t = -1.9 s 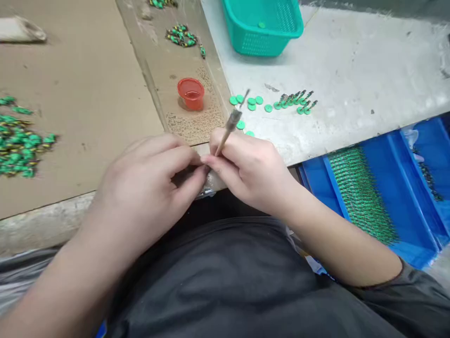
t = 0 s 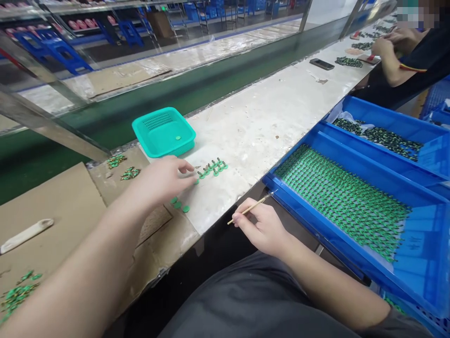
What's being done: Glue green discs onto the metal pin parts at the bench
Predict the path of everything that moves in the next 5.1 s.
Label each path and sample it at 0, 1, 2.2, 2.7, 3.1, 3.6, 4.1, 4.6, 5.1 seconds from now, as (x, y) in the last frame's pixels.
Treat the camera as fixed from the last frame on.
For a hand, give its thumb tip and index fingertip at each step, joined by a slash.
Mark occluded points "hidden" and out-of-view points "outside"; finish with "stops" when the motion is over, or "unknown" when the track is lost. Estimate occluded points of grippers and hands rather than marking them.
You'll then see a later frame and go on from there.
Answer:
wooden glue applicator stick: (252, 207) (163, 250) (123, 196) (122, 194) (108, 205) (141, 227) (124, 277) (126, 275) (94, 239)
green disc: hidden (139, 271) hidden hidden hidden (154, 255) stops
left hand: (194, 176)/(189, 175) (140, 272)/(141, 267) unknown
right hand: (232, 215)/(235, 224) (156, 260)/(150, 255) (107, 214)/(122, 218) (107, 213)/(123, 219) (103, 217)/(116, 220) (123, 238)/(130, 244) (120, 273)/(119, 274) (119, 273)/(119, 279) (106, 243)/(100, 247)

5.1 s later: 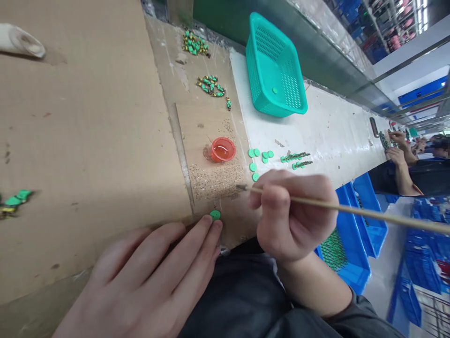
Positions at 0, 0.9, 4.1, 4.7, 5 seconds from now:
wooden glue applicator stick: (341, 208) (273, 113) (331, 265) (342, 280) (359, 296)
right hand: (265, 196)/(263, 200) (228, 121)/(238, 150) (289, 254)/(294, 271) (293, 261)/(286, 269) (306, 264)/(291, 273)

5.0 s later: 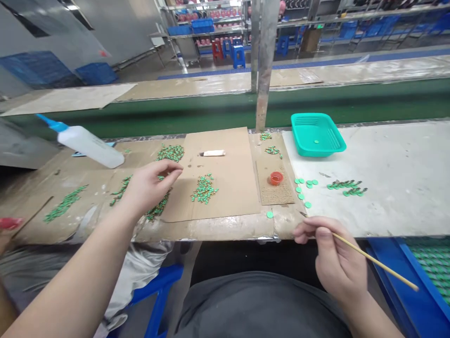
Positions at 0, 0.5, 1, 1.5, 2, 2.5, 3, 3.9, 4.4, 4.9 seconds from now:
wooden glue applicator stick: (359, 251) (312, 234) (302, 234) (315, 196) (316, 195) (315, 201) (301, 186) (293, 194) (307, 199) (292, 212)
green and gold pin part: hidden (266, 225) (263, 218) (274, 207) (275, 208) (277, 210) hidden hidden hidden hidden
left hand: (180, 167)/(183, 172) (262, 232)/(271, 212) (259, 216)/(259, 214) (271, 206)/(272, 207) (271, 208)/(273, 208) (273, 212)/(276, 211) (275, 209)/(273, 208) (275, 209)/(275, 211) stops
right hand: (318, 227)/(303, 223) (266, 231)/(285, 223) (300, 224)/(294, 206) (308, 204)/(305, 195) (305, 206)/(301, 205) (301, 214)/(299, 217) (283, 203)/(284, 214) (279, 207)/(275, 213) (281, 207)/(276, 209) (277, 212)/(270, 213)

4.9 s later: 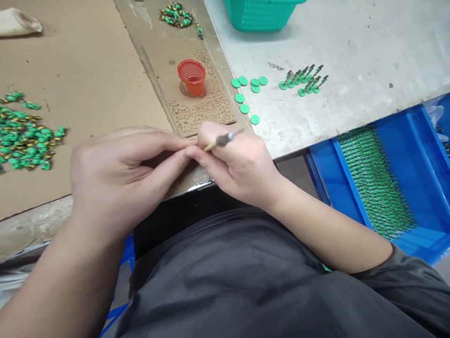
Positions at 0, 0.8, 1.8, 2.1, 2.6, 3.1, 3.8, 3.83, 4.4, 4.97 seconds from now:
wooden glue applicator stick: (221, 141) (235, 76) (179, 89) (279, 110) (284, 129) (280, 134) (281, 127) (281, 125) (253, 116) (237, 116)
green disc: (201, 152) (201, 149) (198, 151) (198, 151) (192, 163) (200, 166) (207, 154) (207, 153) (214, 152) (214, 151)
green and gold pin part: hidden (200, 146) (197, 146) (197, 146) (182, 146) (191, 147) (206, 148) (206, 147) (215, 149) (214, 148)
left hand: (191, 149)/(197, 149) (197, 153)/(195, 151) (195, 152)/(189, 159) (188, 155)/(195, 147) (174, 135)/(178, 146) (184, 124)/(180, 153) (203, 157)/(207, 147) (203, 157)/(208, 148) (207, 151)/(209, 153) (206, 150)/(206, 157)
right hand: (188, 148)/(186, 154) (200, 116)/(208, 137) (180, 135)/(181, 143) (234, 124)/(239, 139) (247, 137)/(249, 150) (245, 142)/(245, 155) (244, 142)/(248, 152) (243, 141)/(247, 152) (218, 141)/(223, 150) (206, 139)/(214, 150)

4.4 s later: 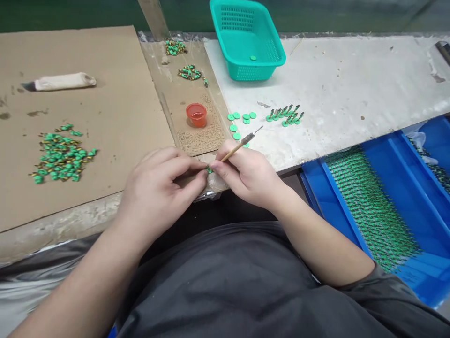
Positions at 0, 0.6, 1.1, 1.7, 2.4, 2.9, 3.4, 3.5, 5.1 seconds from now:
wooden glue applicator stick: (239, 146) (226, 146) (238, 142) (272, 147) (276, 168) (314, 179) (317, 178) (317, 178) (212, 64)
green disc: (210, 171) (210, 170) (210, 170) (209, 169) (227, 153) (282, 119) hidden hidden hidden
green and gold pin part: (210, 169) (209, 168) (208, 168) (207, 166) (224, 146) (283, 114) hidden hidden hidden
green disc: (244, 144) (244, 144) (244, 144) (244, 144) (244, 144) (244, 144) (244, 144) (244, 144) (208, 176)
left hand: (203, 170)/(206, 172) (203, 170)/(202, 176) (202, 170)/(205, 170) (204, 164)/(203, 164) (227, 144)/(218, 143) (284, 108)/(277, 113) (271, 104)/(262, 109) (254, 121)/(247, 125) (197, 206)/(207, 187)
right hand: (211, 164)/(215, 170) (202, 163)/(209, 170) (211, 160)/(218, 168) (242, 154)/(241, 164) (251, 172)/(249, 182) (294, 179)/(289, 190) (298, 178)/(291, 189) (301, 178)/(293, 185) (176, 76)/(191, 100)

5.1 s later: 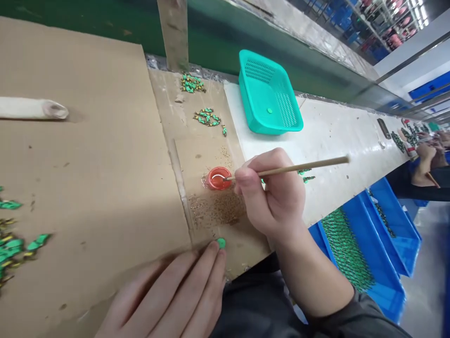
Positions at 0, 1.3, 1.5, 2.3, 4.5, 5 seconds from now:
wooden glue applicator stick: (287, 170) (320, 182) (314, 198) (290, 260) (281, 159) (264, 158)

